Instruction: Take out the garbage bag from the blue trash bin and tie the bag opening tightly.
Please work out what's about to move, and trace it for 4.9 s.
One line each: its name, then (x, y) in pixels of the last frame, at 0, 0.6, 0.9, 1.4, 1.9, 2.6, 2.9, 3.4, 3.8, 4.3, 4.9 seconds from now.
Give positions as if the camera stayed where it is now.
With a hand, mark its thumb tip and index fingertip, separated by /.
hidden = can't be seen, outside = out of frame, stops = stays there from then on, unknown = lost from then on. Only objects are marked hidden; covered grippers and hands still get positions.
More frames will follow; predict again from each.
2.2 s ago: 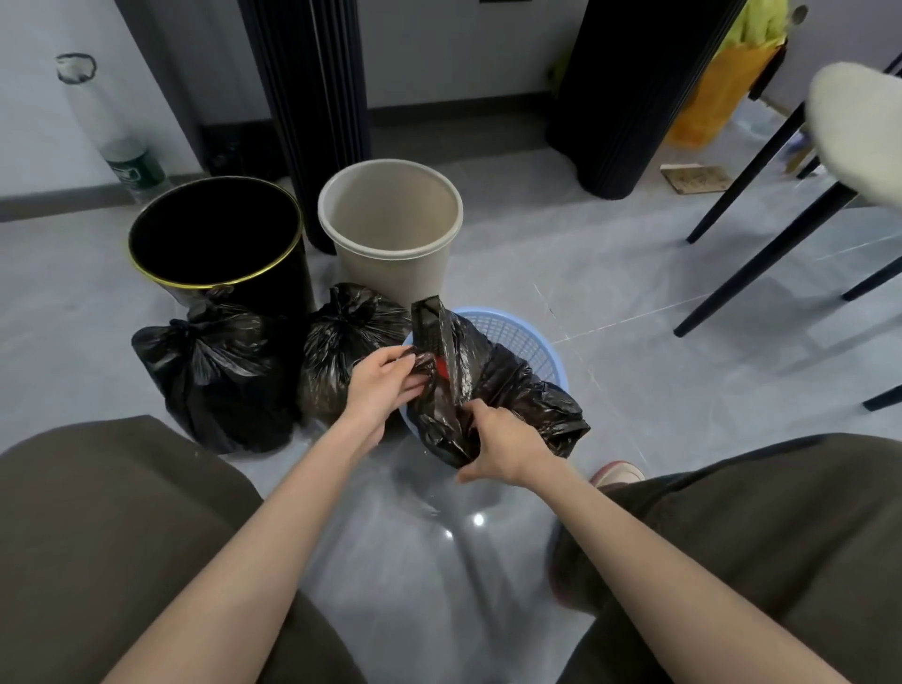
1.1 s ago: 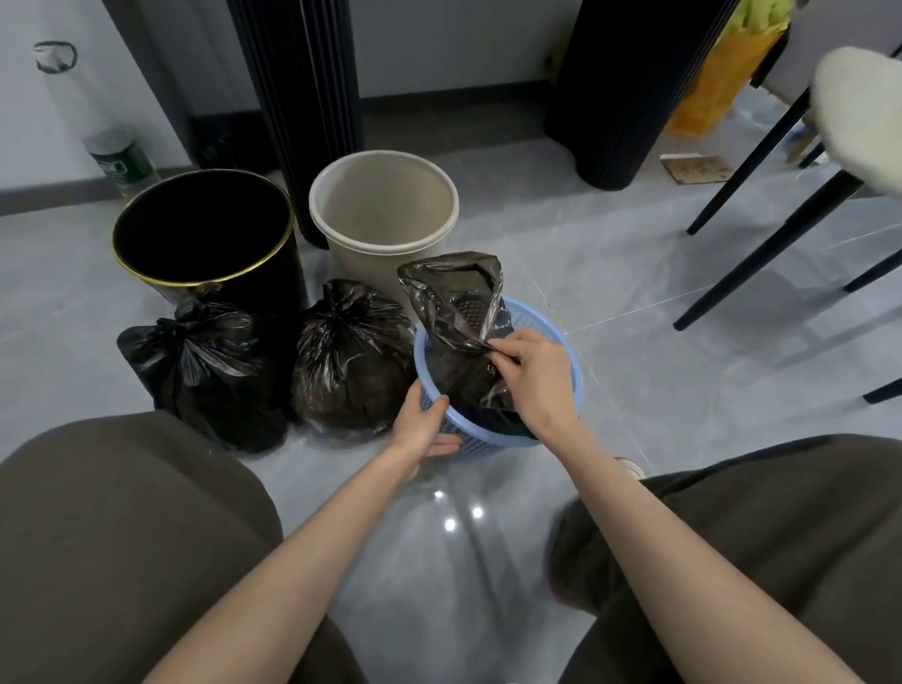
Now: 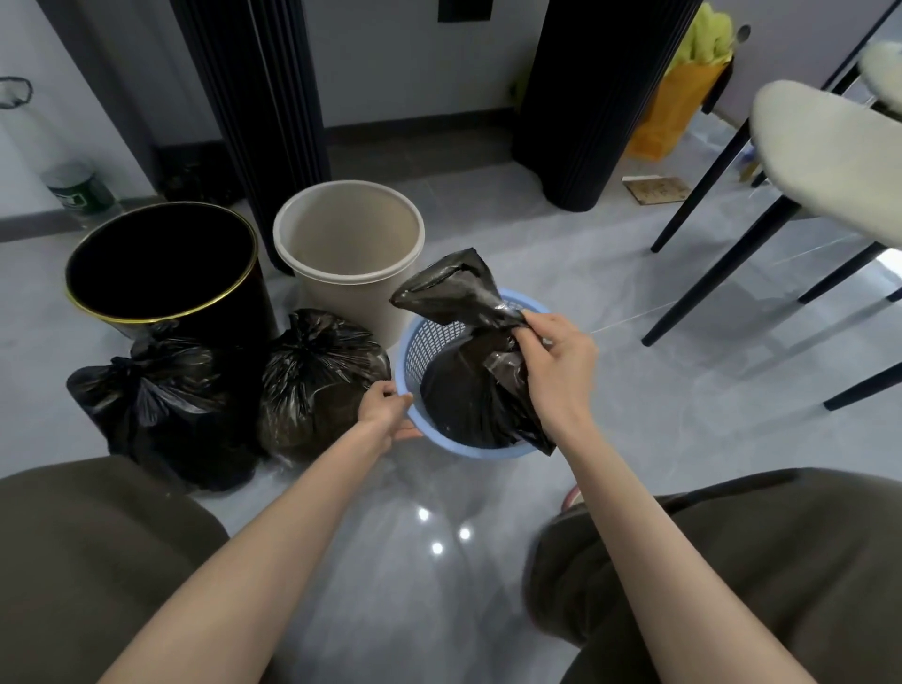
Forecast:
black garbage bag: (476, 369) (449, 380) (464, 347) (571, 295) (579, 253) (528, 361) (448, 435) (410, 536) (400, 551) (312, 548) (265, 588)
blue mesh trash bin: (476, 378) (449, 402) (444, 385) (469, 330) (467, 277) (475, 289) stops
left hand: (408, 397)/(407, 392) (386, 421)/(383, 416) (392, 402)/(389, 398) (447, 365)/(446, 361) (462, 311)/(465, 301) (441, 285)/(439, 267) (359, 316)/(365, 289) (305, 389)/(309, 415) (288, 448)/(274, 468) (182, 419)/(181, 441) (124, 446)/(132, 467)
right hand: (518, 326)/(504, 310) (488, 316)/(480, 301) (539, 289)/(534, 268) (667, 238)/(684, 202) (665, 194)/(702, 157) (603, 205)/(600, 174) (481, 290)/(456, 285) (398, 438)/(385, 437) (393, 452)/(393, 452) (338, 456)/(325, 452) (244, 489)/(213, 565)

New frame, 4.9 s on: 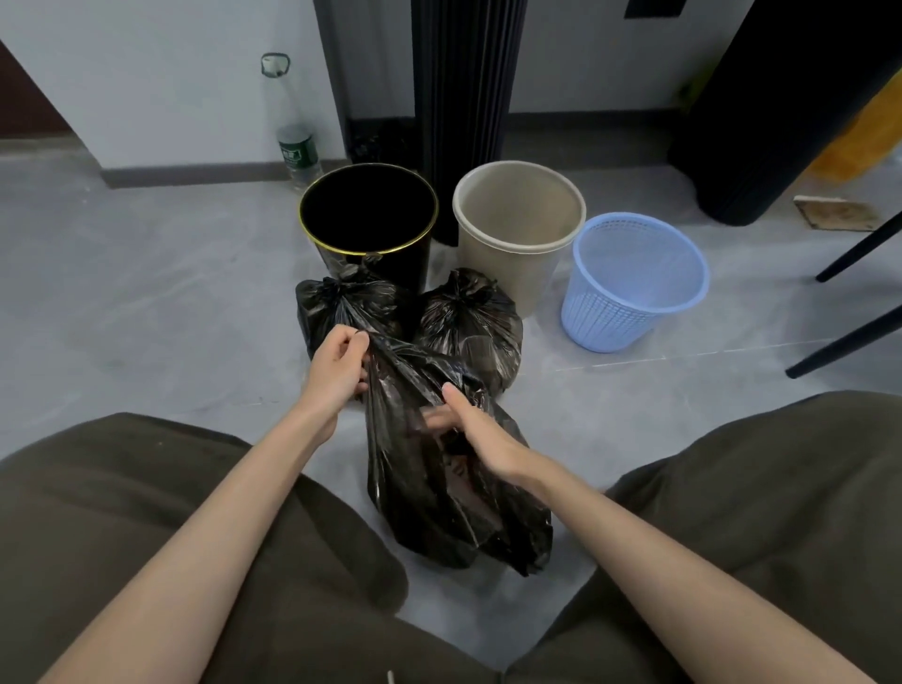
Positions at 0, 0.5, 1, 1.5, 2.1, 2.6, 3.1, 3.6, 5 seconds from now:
black garbage bag: (444, 465) (448, 464) (454, 456) (474, 456) (460, 446) (450, 457) (440, 456) (451, 456) (447, 472)
left hand: (365, 332)/(369, 348) (350, 333)/(356, 347) (362, 323)/(366, 340) (360, 307)/(368, 321) (371, 318)/(379, 332) (361, 329)/(366, 343) (368, 333)/(370, 347) (364, 330)/(369, 340) (364, 320)/(382, 337)
right hand: (441, 386)/(408, 436) (453, 493)/(430, 468) (507, 412)/(485, 393) (447, 433)/(448, 404) (446, 470)/(429, 469) (407, 502)/(412, 488) (409, 500)/(398, 483) (405, 514)/(401, 476) (423, 415)/(414, 405)

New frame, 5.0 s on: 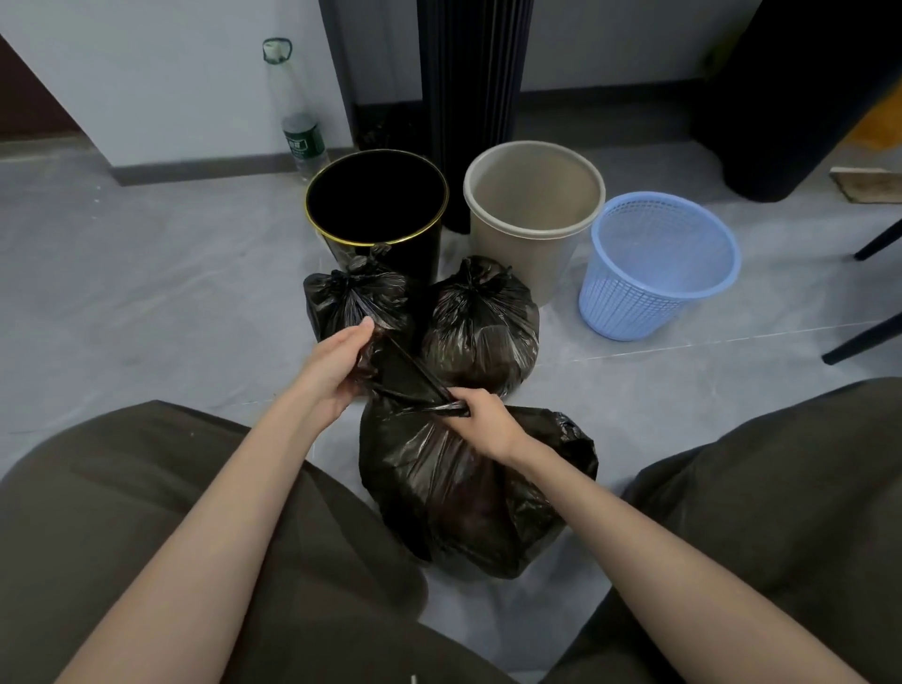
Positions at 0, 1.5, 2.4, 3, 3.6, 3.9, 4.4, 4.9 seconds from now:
black garbage bag: (462, 472) (470, 495) (471, 495) (477, 476) (478, 483) (478, 475) (481, 470) (500, 467)
left hand: (372, 315)/(392, 332) (386, 353)/(397, 347) (432, 372)/(457, 391) (440, 358)/(442, 395) (530, 463)/(504, 403) (505, 431)/(495, 448) (512, 430)/(501, 451) (476, 398)/(488, 412)
right hand: (436, 412)/(427, 402) (388, 466)/(420, 465) (427, 437)/(435, 451) (529, 430)/(532, 419) (528, 371)/(530, 395) (534, 377)/(544, 356) (517, 405)/(512, 424) (561, 383)/(549, 392)

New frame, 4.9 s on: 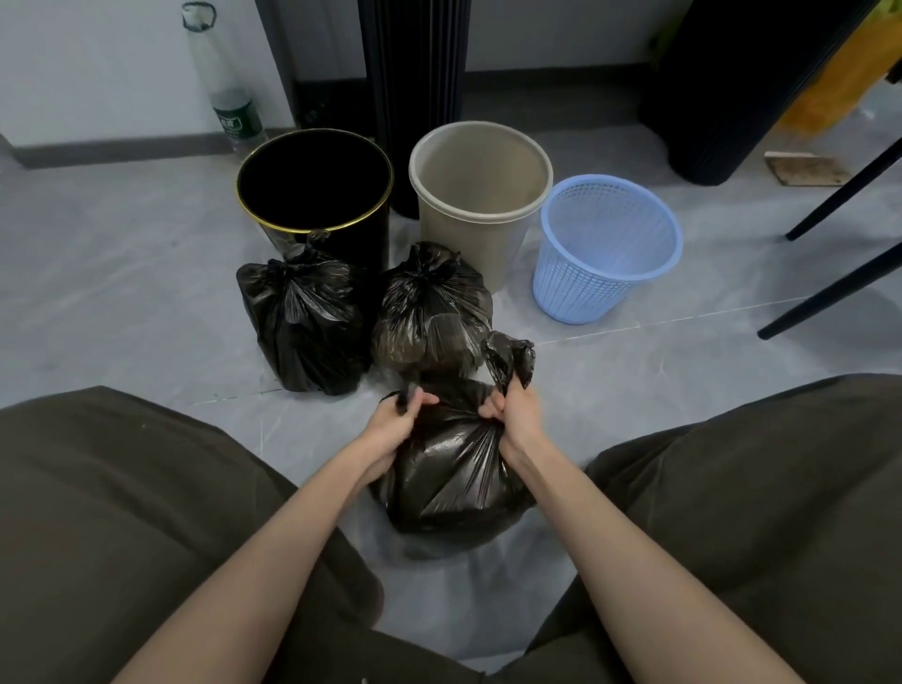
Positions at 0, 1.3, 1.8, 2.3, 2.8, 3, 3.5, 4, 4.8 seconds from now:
black garbage bag: (451, 458) (439, 458) (431, 458) (421, 463) (439, 469) (451, 470) (447, 463) (432, 467) (422, 463)
left hand: (424, 389)/(438, 403) (439, 423)/(449, 415) (428, 418)/(443, 410) (433, 422)/(441, 410) (497, 435)/(472, 403) (499, 424)/(481, 422) (448, 411)/(442, 418) (476, 414)/(444, 423) (452, 407)/(445, 404)
right hand: (510, 370)/(498, 379) (516, 378)/(501, 382) (487, 402)/(462, 371) (455, 405)/(455, 441) (473, 370)/(441, 395) (467, 372)/(430, 399) (500, 374)/(493, 384) (487, 400)/(504, 411) (484, 381)/(488, 396)

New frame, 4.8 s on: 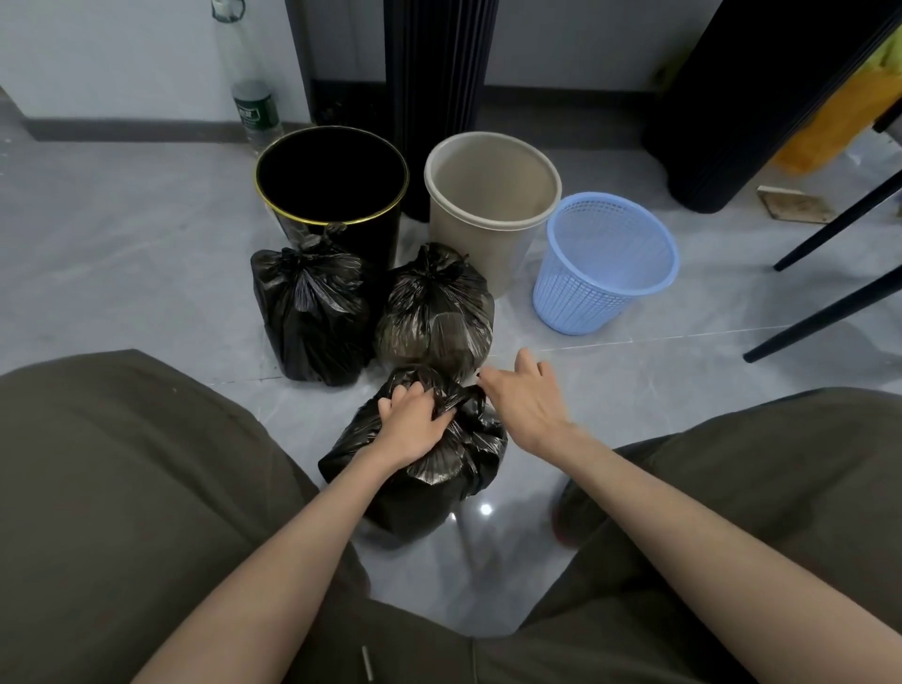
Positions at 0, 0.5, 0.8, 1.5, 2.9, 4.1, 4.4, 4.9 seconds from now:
black garbage bag: (423, 454) (419, 454) (422, 455) (425, 457) (436, 459) (437, 468) (456, 473) (472, 469)
left hand: (455, 402)/(447, 399) (450, 405)/(448, 398) (460, 414)/(447, 411) (458, 412)/(451, 417) (376, 389)/(376, 383) (391, 392)/(389, 384) (399, 391)/(403, 383) (420, 383)/(429, 382)
right hand: (488, 378)/(491, 392) (455, 390)/(442, 407) (474, 395)/(478, 397) (454, 388)/(448, 392) (430, 414)/(422, 414) (418, 445)/(436, 463) (398, 458)/(429, 444) (433, 445)/(455, 463)

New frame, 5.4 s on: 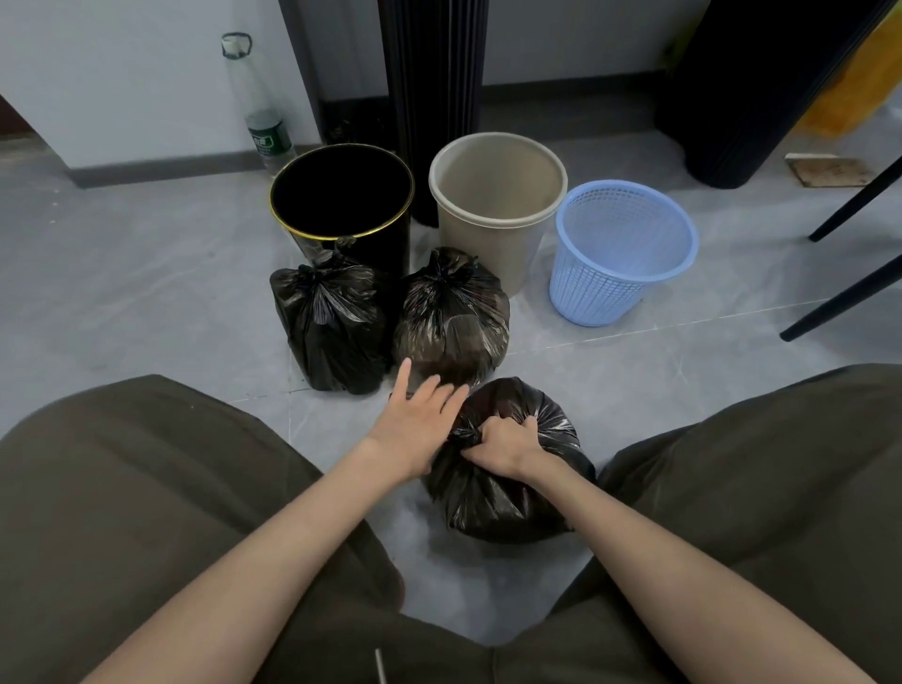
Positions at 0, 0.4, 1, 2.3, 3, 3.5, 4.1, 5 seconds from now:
black garbage bag: (505, 463) (495, 460) (500, 464) (477, 474) (484, 472) (472, 471) (484, 481) (469, 469)
left hand: (429, 448)/(462, 374) (465, 423)/(477, 456) (460, 416)/(436, 443) (450, 401)/(463, 398) (458, 398)/(448, 420) (455, 372)/(461, 393) (498, 402)/(497, 389) (437, 383)/(440, 385)
right hand: (463, 445)/(484, 457) (447, 456)/(467, 454) (453, 464)/(477, 447) (450, 458)/(479, 430) (463, 451)/(487, 431) (499, 413)/(485, 402) (504, 418)/(491, 432) (484, 410)/(477, 418)

